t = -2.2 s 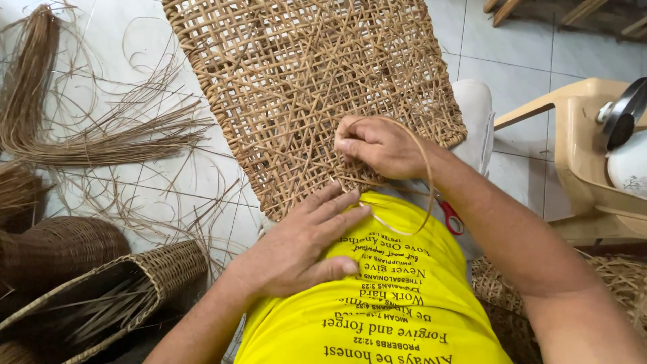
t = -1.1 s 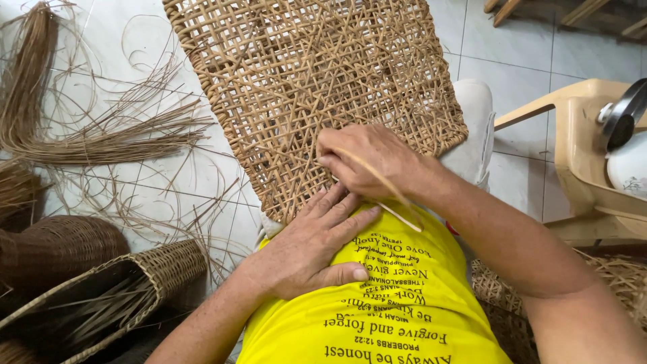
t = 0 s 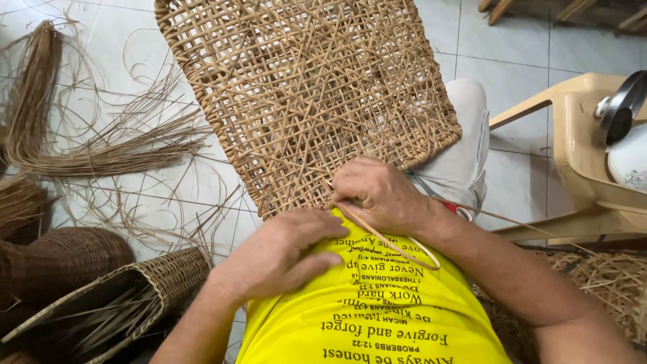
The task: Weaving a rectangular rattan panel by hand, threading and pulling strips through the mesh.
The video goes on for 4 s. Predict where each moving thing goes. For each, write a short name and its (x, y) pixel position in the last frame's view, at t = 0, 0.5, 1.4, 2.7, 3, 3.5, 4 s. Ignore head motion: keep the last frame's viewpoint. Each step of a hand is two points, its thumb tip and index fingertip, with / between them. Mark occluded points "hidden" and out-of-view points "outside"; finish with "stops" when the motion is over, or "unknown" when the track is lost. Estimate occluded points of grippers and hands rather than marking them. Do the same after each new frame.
long rattan strip: (394, 245) (395, 256) (344, 233) (293, 177) (319, 174) (325, 181) (205, 149)
left hand: (340, 260)/(348, 232) (314, 188)/(310, 185) (283, 165)/(282, 170) (289, 162)/(289, 162) (297, 175)/(296, 166) (273, 135)/(266, 153) (124, 112)/(139, 135)
right hand: (332, 199)/(340, 206) (339, 197)/(340, 207) (325, 194)/(323, 194) (326, 193)/(322, 185) (312, 179)/(324, 181) (314, 181)/(315, 179) (309, 183)/(325, 185)

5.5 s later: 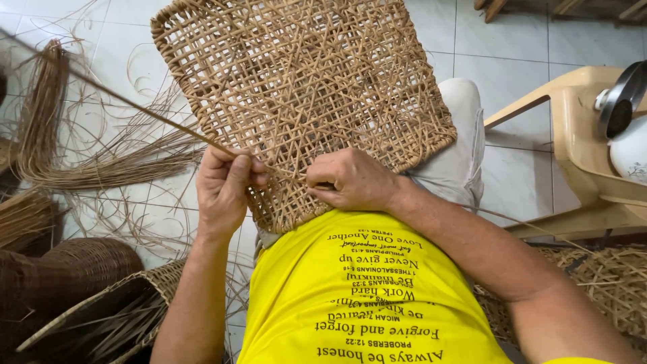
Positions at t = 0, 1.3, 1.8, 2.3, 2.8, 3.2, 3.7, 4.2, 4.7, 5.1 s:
long rattan strip: (207, 141) (213, 168) (316, 182) (326, 187) (257, 200) (236, 193) (305, 186) (307, 157) (183, 133) (171, 141)
left hand: (241, 158)/(246, 155) (236, 161)/(245, 159) (282, 174)/(273, 184) (288, 182)/(272, 195) (289, 188)/(274, 205) (279, 181)/(274, 199) (280, 176)/(269, 192) (252, 161)/(242, 177) (218, 137)/(224, 158) (192, 138)/(208, 157)
right hand: (310, 186)/(312, 194) (372, 183)/(377, 190) (378, 193)/(407, 216) (384, 190)/(409, 209) (325, 189)/(322, 187) (322, 188)/(321, 186) (323, 190)/(325, 190) (323, 191)/(325, 194) (330, 184)/(323, 182) (331, 183)/(325, 183)

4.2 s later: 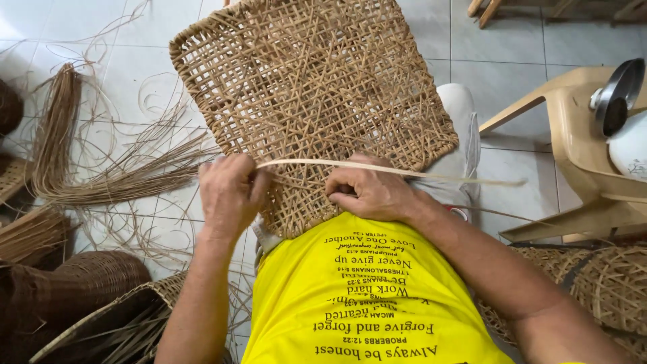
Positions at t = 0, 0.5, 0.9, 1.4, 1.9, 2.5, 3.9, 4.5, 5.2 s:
woven rattan panel: (313, 103) (308, 110) (305, 112) (306, 115) (307, 115) (306, 113) (297, 115) stops
long rattan strip: (313, 162) (198, 142) (187, 150) (220, 164) (231, 178) (226, 178) (181, 126) (213, 151) (352, 206)
left hand: (262, 167)/(252, 183) (230, 145)/(236, 165) (206, 147)/(220, 164) (278, 179)/(270, 174) (270, 171)/(265, 169) (268, 170)/(262, 170) (26, 116)/(65, 113) (168, 119)/(161, 124) (285, 168)/(289, 153)
right hand: (330, 194)/(332, 196) (336, 187)/(330, 185) (337, 186)/(332, 186) (339, 185)/(334, 185) (339, 190)/(337, 192) (327, 184)/(329, 184) (275, 176)/(249, 151) (311, 188)/(289, 196) (301, 191)/(289, 189)

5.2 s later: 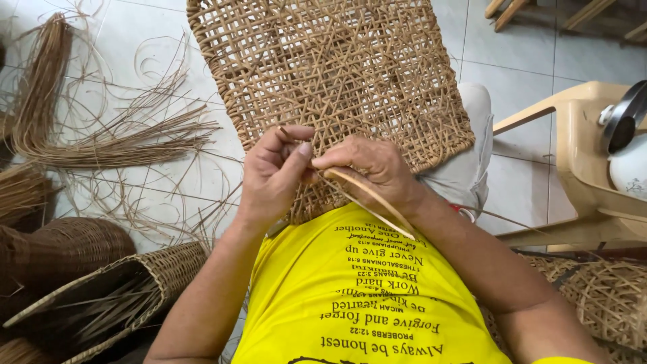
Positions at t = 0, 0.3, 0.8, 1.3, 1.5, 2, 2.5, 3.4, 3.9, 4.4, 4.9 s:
long rattan strip: (374, 194) (385, 184) (389, 198) (441, 206) (439, 203) (404, 176) (365, 169) (358, 166) (383, 219) (381, 232) (382, 234)
left hand: (306, 148)/(311, 132) (298, 146)/(307, 125) (304, 152)/(318, 128) (320, 214)/(337, 200) (322, 220)/(337, 208) (320, 220)/(335, 214) (322, 219)/(334, 215) (323, 219)/(335, 215) (323, 219)/(332, 217) (308, 183)/(309, 173) (314, 182)/(312, 166)
right hand: (324, 173)/(311, 170) (337, 165)/(325, 164) (333, 170)/(326, 172) (365, 160)/(352, 166) (353, 169)/(347, 172) (336, 149)/(331, 158) (327, 132)/(329, 143) (317, 134)/(319, 144) (332, 185)/(333, 193) (326, 197)/(338, 204) (326, 197)/(342, 206)

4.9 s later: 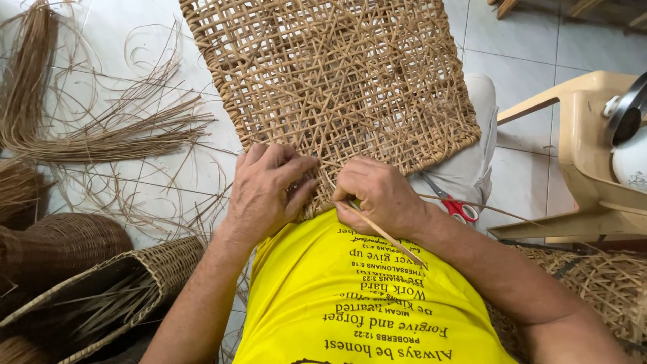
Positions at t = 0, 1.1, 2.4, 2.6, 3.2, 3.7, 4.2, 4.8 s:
long rattan strip: (386, 235) (382, 213) (384, 213) (383, 216) (364, 221) (384, 212) (385, 208) (342, 231)
left hand: (316, 180)/(314, 163) (295, 153)/(292, 155) (310, 169)/(308, 172) (305, 170)/(307, 172) (300, 171)/(300, 169) (320, 174)/(315, 170) (306, 156)/(305, 165) (262, 115)/(255, 109)
right hand: (329, 197)/(346, 206) (327, 184)/(330, 193) (326, 185)/(330, 193) (328, 187)/(334, 192) (325, 186)/(333, 192) (325, 184)/(330, 192) (326, 185)/(332, 191) (334, 181)/(337, 191)

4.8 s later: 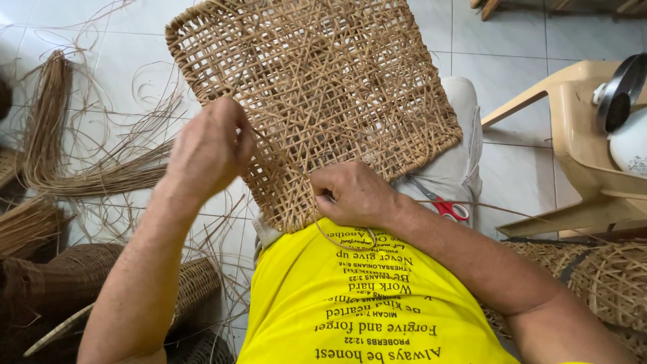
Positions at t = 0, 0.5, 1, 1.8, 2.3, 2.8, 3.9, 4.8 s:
long rattan strip: (332, 239) (327, 197) (320, 197) (294, 173) (196, 146) (264, 152) (192, 130) (237, 140)
left hand: (248, 135)/(241, 131) (316, 230)/(335, 225) (301, 204)/(312, 184) (251, 137)/(253, 151) (59, 100)/(65, 130) (283, 161)/(307, 170) (201, 141)/(244, 151) (257, 147)/(277, 164)
right hand: (321, 191)/(324, 200) (327, 181)/(307, 187) (308, 191)/(308, 193) (313, 187)/(315, 189) (318, 182)/(323, 191) (309, 188)/(316, 189) (326, 177)/(318, 181) (328, 180)/(320, 177)

